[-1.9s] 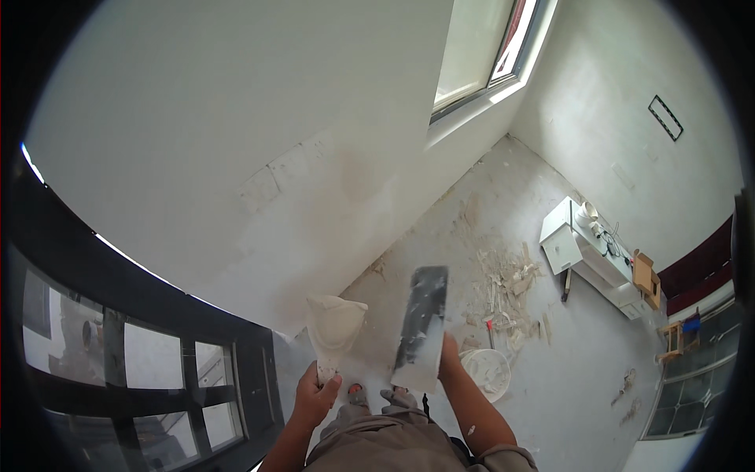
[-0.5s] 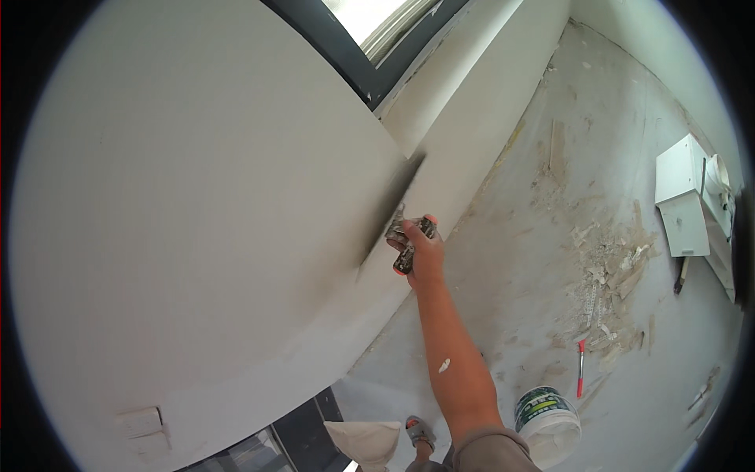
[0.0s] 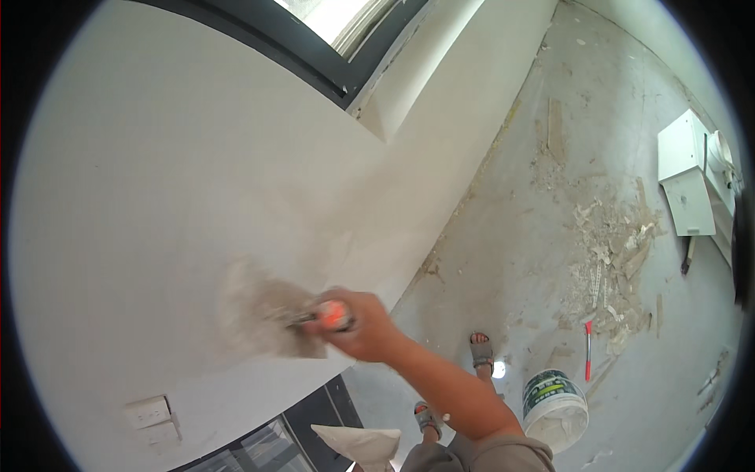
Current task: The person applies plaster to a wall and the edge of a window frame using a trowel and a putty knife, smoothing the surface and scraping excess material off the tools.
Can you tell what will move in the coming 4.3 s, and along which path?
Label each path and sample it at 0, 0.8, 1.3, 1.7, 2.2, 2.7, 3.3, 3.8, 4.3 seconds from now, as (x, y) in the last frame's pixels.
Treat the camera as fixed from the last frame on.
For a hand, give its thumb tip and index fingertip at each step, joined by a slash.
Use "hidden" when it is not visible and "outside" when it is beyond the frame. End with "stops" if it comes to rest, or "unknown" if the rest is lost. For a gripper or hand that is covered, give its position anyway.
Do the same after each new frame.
steel plastering trowel with orange-tipped handle: (278, 316) (331, 217) (457, 293) (432, 349) (421, 199) (329, 307) (361, 196) (369, 326) (413, 331)
plaster-covered wide putty knife: (360, 446) (369, 442) (351, 360) (354, 348) (343, 377) (344, 400) (331, 421) (340, 445) (335, 423)
left hand: (387, 467)/(385, 467) (385, 455)/(385, 454) (371, 384)/(362, 377) (346, 359)/(338, 348) (369, 383)/(361, 382) (366, 403)/(362, 401) (360, 427)/(366, 431) (359, 457)/(368, 463) (337, 439)/(363, 440)
right hand: (309, 326)/(318, 307) (367, 229)/(376, 216) (459, 301)/(454, 291) (420, 356)/(401, 349) (425, 218)/(433, 210) (355, 305)/(356, 294) (376, 193)/(379, 197) (377, 334)/(381, 327) (409, 339)/(412, 333)

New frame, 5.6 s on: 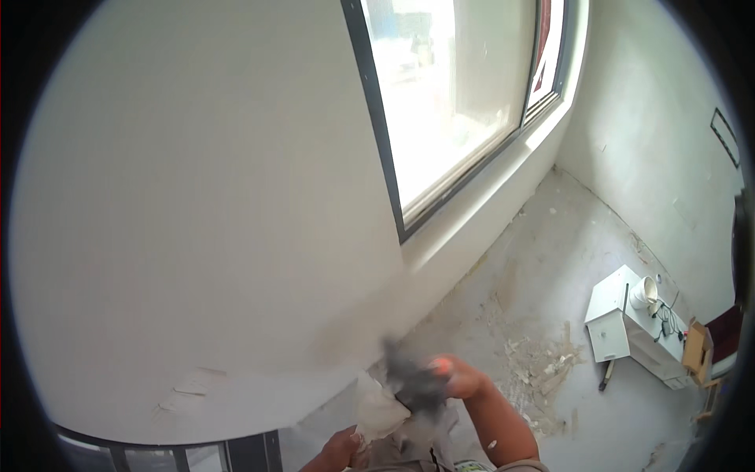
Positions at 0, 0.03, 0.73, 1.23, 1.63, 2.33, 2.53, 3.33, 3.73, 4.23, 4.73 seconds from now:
steel plastering trowel with orange-tipped handle: (415, 389) (416, 409) (433, 296) (423, 291) (483, 254) (448, 273) (426, 274) (438, 271) (458, 264) (425, 278) (437, 268)
plaster-covered wide putty knife: (376, 411) (381, 412) (427, 367) (431, 366) (441, 360) (425, 361) (419, 369) (419, 365) (415, 373) (413, 387) (418, 369)
left hand: (348, 427)/(365, 441) (353, 427)/(371, 439) (430, 370)/(441, 379) (436, 369)/(442, 378) (440, 374)/(447, 373) (427, 384)/(442, 385) (427, 390)/(439, 389) (427, 386)/(440, 386) (422, 397)/(437, 400) (421, 407)/(435, 411) (427, 391)/(439, 396)
right hand: (431, 393)/(423, 383) (433, 393)/(427, 385) (438, 277)/(440, 283) (426, 273)/(430, 275) (488, 242)/(478, 246) (448, 263)/(443, 277) (423, 263)/(421, 278) (423, 258)/(426, 270) (449, 254)/(448, 266) (413, 266)/(415, 282) (416, 260)/(422, 275)

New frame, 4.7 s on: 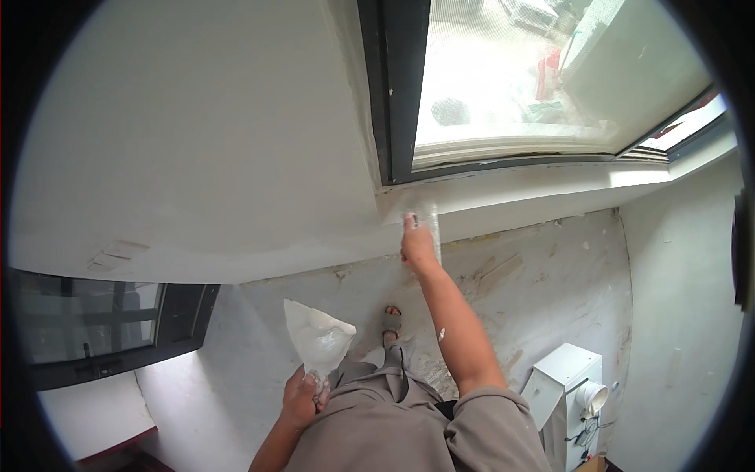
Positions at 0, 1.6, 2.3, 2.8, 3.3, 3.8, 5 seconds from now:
steel plastering trowel with orange-tipped handle: (422, 234) (463, 291) (276, 325) (173, 375) (171, 379) (232, 337) (279, 312)
plaster-covered wide putty knife: (319, 339) (304, 339) (174, 358) (147, 363) (168, 356) (186, 278) (167, 275)
left hand: (307, 370)/(323, 375) (293, 372)/(312, 368) (181, 392)/(190, 385) (149, 381)/(141, 370) (160, 372)/(162, 362) (185, 297)/(191, 296) (175, 286)/(182, 288)
right hand: (405, 212)/(403, 230) (462, 302)/(469, 290) (281, 335)/(293, 323) (170, 364)/(163, 363) (171, 369)/(164, 359) (233, 329)/(224, 323) (283, 308)/(269, 303)

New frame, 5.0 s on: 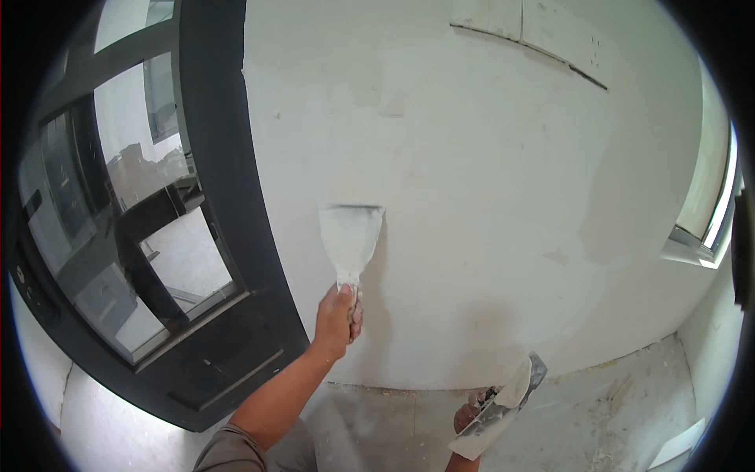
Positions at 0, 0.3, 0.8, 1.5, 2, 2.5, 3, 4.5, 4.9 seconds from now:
steel plastering trowel with orange-tipped handle: (500, 407) (500, 407) (501, 407) (503, 409) (504, 401) (494, 399) (491, 401) (615, 202) (562, 155)
plaster-covered wide putty knife: (350, 242) (331, 195) (448, 262) (363, 354) (364, 354) (316, 352) (329, 347) (420, 287) (417, 270)
left hand: (349, 277)/(358, 293) (327, 237)/(344, 253) (433, 306)/(436, 309) (359, 371)/(367, 381) (360, 378)/(367, 383) (320, 373)/(331, 379) (330, 362)/(344, 374) (382, 230)/(381, 219) (397, 223)/(410, 217)
right hand: (507, 400)/(483, 393) (512, 401)/(488, 392) (501, 398)/(483, 396) (499, 404)/(486, 393) (510, 397)/(494, 383) (499, 403)/(477, 396) (501, 395)/(482, 383) (630, 205)/(629, 206) (575, 157)/(581, 164)

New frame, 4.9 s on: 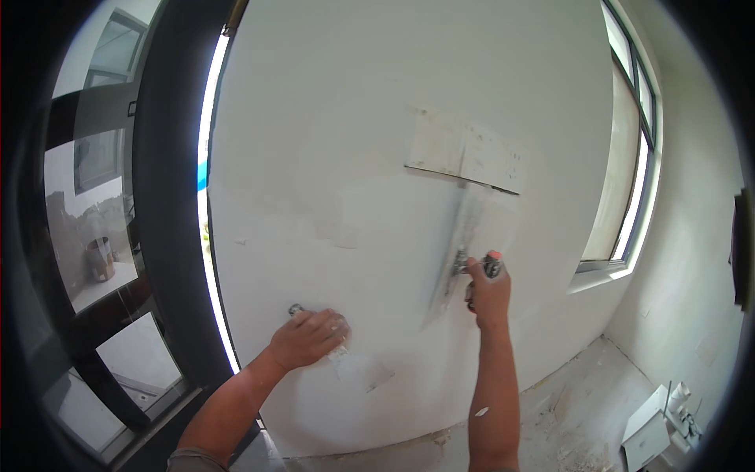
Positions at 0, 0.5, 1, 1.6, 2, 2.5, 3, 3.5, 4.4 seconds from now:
steel plastering trowel with orange-tipped handle: (460, 257) (372, 242) (425, 200) (432, 202) (426, 222) (431, 202) (407, 318) (482, 208) (502, 215)
plaster-covered wide putty knife: (352, 363) (336, 387) (335, 387) (334, 391) (338, 392) (336, 391) (333, 387) (338, 384) (339, 381)
left hand: (330, 329)/(340, 323) (333, 357)/(344, 350) (334, 358)/(345, 352) (336, 360)/(345, 352) (337, 360)/(346, 350) (335, 359)/(346, 351) (329, 355)/(339, 348) stops
right hand: (470, 260)/(476, 261) (407, 262)/(423, 236) (458, 211)/(466, 196) (463, 210)/(470, 196) (459, 228)/(463, 209) (461, 207)/(468, 186) (442, 315)/(440, 295) (510, 215)/(518, 203) (525, 218)/(533, 206)

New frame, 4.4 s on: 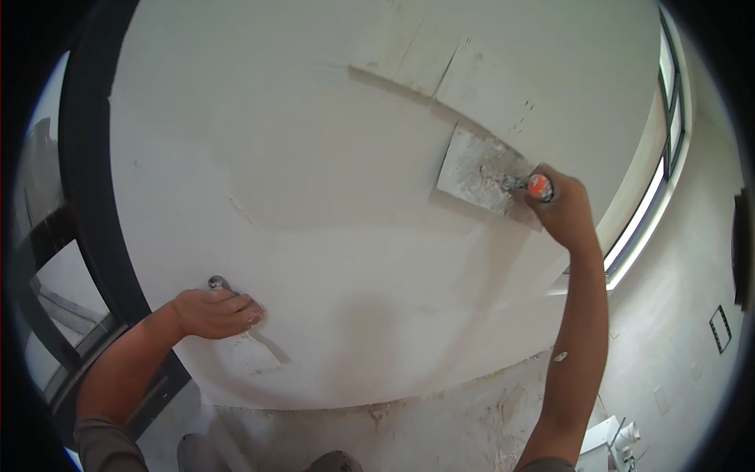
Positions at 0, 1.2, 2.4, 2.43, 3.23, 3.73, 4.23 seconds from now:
steel plastering trowel with orange-tipped handle: (492, 178) (454, 300) (329, 133) (336, 129) (115, 232) (187, 311) (166, 157)
plaster-covered wide putty knife: (248, 347) (250, 343) outside outside outside outside outside
left hand: (241, 313)/(255, 310) (244, 311)/(257, 303) (226, 467)/(221, 458) (227, 467)/(223, 460) outside/(227, 469) outside outside/(212, 468)
right hand: (523, 191)/(536, 178) (474, 295)/(479, 291) (338, 128)/(365, 127) (342, 127)/(368, 126) (122, 259)/(136, 256) (182, 320)/(196, 310) (166, 158)/(188, 147)

